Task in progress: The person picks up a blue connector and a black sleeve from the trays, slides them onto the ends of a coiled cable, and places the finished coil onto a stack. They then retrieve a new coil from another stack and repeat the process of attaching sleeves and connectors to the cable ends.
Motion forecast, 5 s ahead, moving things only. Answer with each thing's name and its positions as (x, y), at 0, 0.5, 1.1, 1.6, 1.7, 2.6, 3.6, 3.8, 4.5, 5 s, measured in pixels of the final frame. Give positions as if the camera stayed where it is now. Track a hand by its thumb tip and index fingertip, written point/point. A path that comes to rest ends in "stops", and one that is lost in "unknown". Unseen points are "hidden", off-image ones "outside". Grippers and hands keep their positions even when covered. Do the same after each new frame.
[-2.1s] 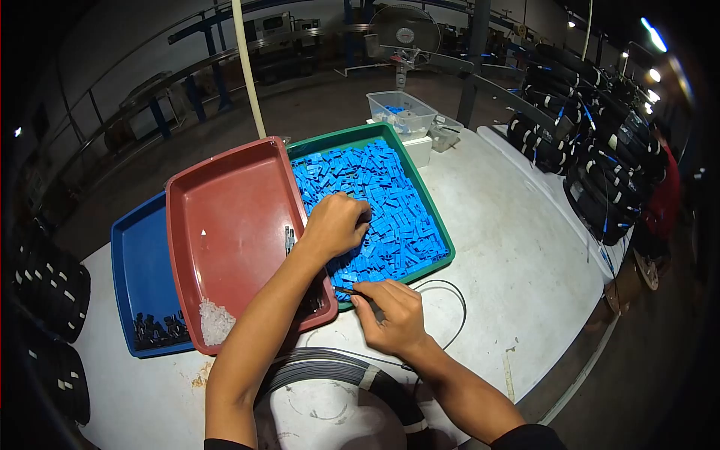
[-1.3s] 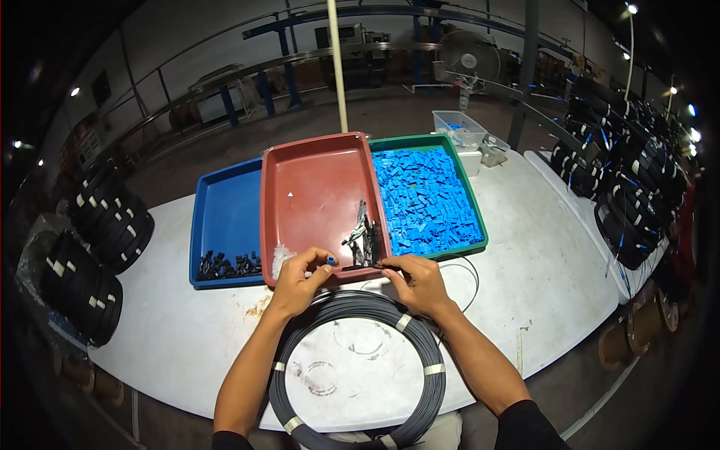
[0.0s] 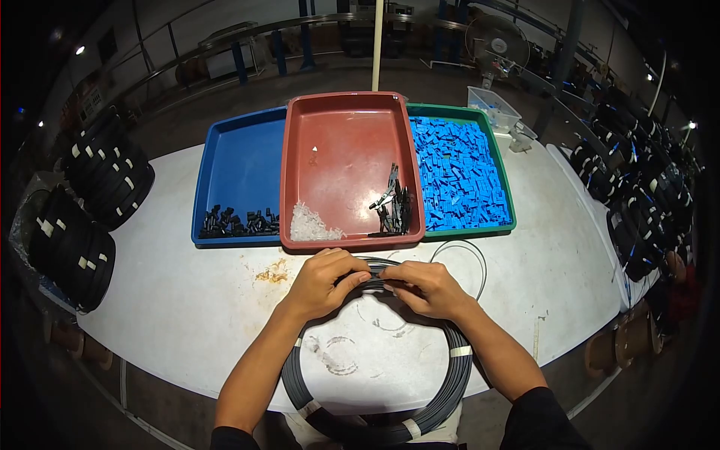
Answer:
small blue connector: hidden hidden hidden hidden hidden (353, 263) (364, 274) (365, 273) (368, 282) (368, 285)
left hand: (366, 276)/(364, 272) (369, 279)/(365, 274) (368, 277)/(365, 271) (365, 275)/(362, 266) (364, 272)/(362, 264) (358, 270)/(351, 236) (369, 282)/(357, 253) (368, 280)/(358, 257) (370, 287)/(367, 268) (373, 291)/(375, 264)
right hand: (392, 290)/(383, 274) (388, 295)/(380, 278) (390, 293)/(379, 273) (394, 273)/(395, 262) (396, 272)/(398, 263) (399, 267)/(402, 257) (388, 284)/(393, 272) (389, 282)/(393, 270) (392, 286)/(395, 278) (390, 287)/(394, 282)

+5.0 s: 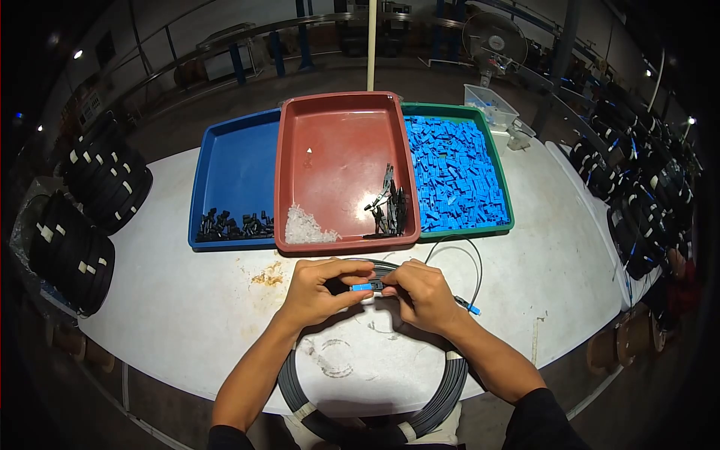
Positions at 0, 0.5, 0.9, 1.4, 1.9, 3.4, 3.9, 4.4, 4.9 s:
left hand: (366, 294)/(368, 266) (366, 291)/(366, 272) (367, 290)/(369, 278) (369, 297)/(373, 282) (372, 294)/(372, 286) (371, 300)/(375, 295) stops

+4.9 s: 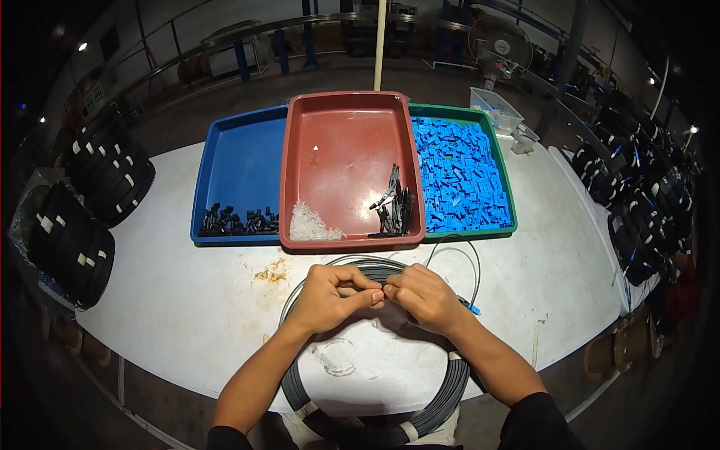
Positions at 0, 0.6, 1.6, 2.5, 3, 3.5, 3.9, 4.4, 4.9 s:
small blue connector: hidden hidden hidden (363, 284) (351, 274) (269, 261) (274, 269) (281, 279) (281, 279)
left hand: (377, 294)/(377, 291) (375, 297)/(375, 288) (377, 296)/(375, 289) (377, 290)/(364, 242) (360, 280)/(356, 249) (277, 264)/(273, 253) (275, 277)/(269, 257) (459, 376)/(455, 319) (475, 359)/(466, 327)
right hand: (395, 298)/(394, 295) (394, 296)/(388, 287) (393, 296)/(387, 283) (391, 281)/(390, 273) (406, 274)/(398, 264) (426, 258)/(421, 241) (412, 266)/(410, 255) (432, 246)/(431, 240) (449, 233)/(449, 226)

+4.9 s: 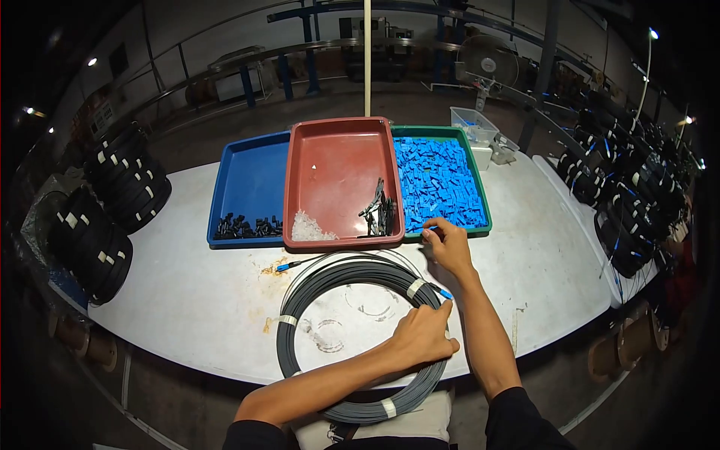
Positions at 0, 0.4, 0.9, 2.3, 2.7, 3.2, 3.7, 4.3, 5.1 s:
black cable coil with blue-tipped ends: (362, 340) (380, 332) (333, 320) (343, 339) (343, 339) (343, 339) (344, 338) (336, 335) (341, 339)
small blue connector: (282, 268) (308, 264) (329, 264) (446, 273) (454, 276) (473, 310) (470, 310) hidden hidden
left hand: (450, 338)/(441, 311) (463, 322)/(459, 269) (259, 273)/(280, 231) (306, 270)/(308, 261) (304, 274)/(314, 259) (309, 281)/(326, 263) (321, 285)/(327, 261) (294, 261)/(291, 227) (273, 291)/(282, 277)
right hand: (425, 232)/(425, 227) (415, 228)/(409, 229) (383, 268)/(394, 221) (467, 251)/(468, 247) (467, 249)/(473, 238) (488, 228)/(491, 233) (507, 224)/(508, 224) (341, 227)/(338, 227) (430, 300)/(418, 284)

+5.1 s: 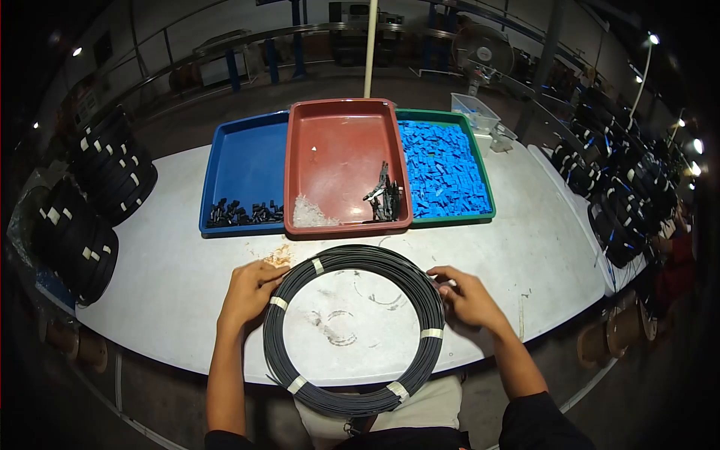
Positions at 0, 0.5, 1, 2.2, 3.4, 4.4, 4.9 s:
black cable coil with blue-tipped ends: (353, 331) (357, 328) (390, 307) (530, 183) (527, 185) hidden hidden
left hand: (277, 282)/(286, 267) (292, 320)/(279, 277) (314, 324)/(301, 285) (499, 174)/(494, 150) (504, 176)/(492, 161) (103, 269)/(103, 265) (74, 149)/(66, 162)
right hand: (442, 287)/(430, 271) (411, 328)/(442, 285) (453, 324)/(467, 274) (552, 193)/(560, 173) (555, 199)/(560, 195) (148, 218)/(143, 221) (116, 127)/(126, 130)

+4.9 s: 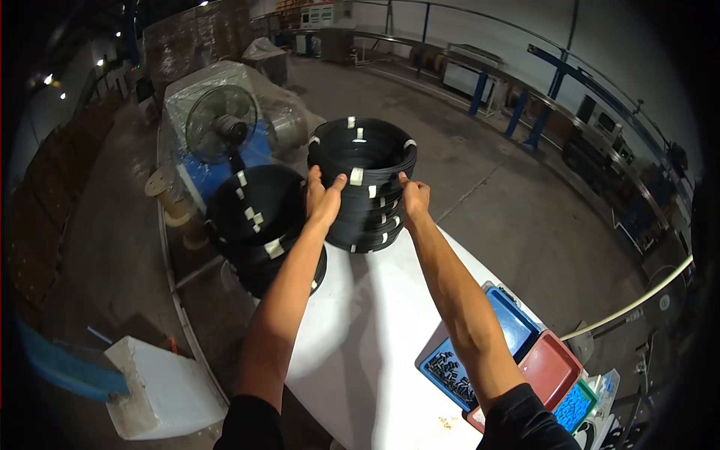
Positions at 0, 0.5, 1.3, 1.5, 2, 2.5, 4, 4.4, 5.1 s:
black cable coil with bare ends: (361, 151) (364, 148) (426, 382) (424, 447) outside outside outside outside outside
left hand: (341, 175)/(314, 166) (341, 158)/(305, 157) (353, 402)/(319, 368) outside/(320, 437) outside outside (380, 437)/(378, 432) (436, 437)/(441, 431) (446, 444)/(459, 436)
right hand: (400, 175)/(407, 183) (392, 164)/(424, 151) (467, 366)/(483, 325) (454, 430)/(467, 399) outside/(463, 449) outside outside/(505, 448) outside (500, 449)/(502, 448)

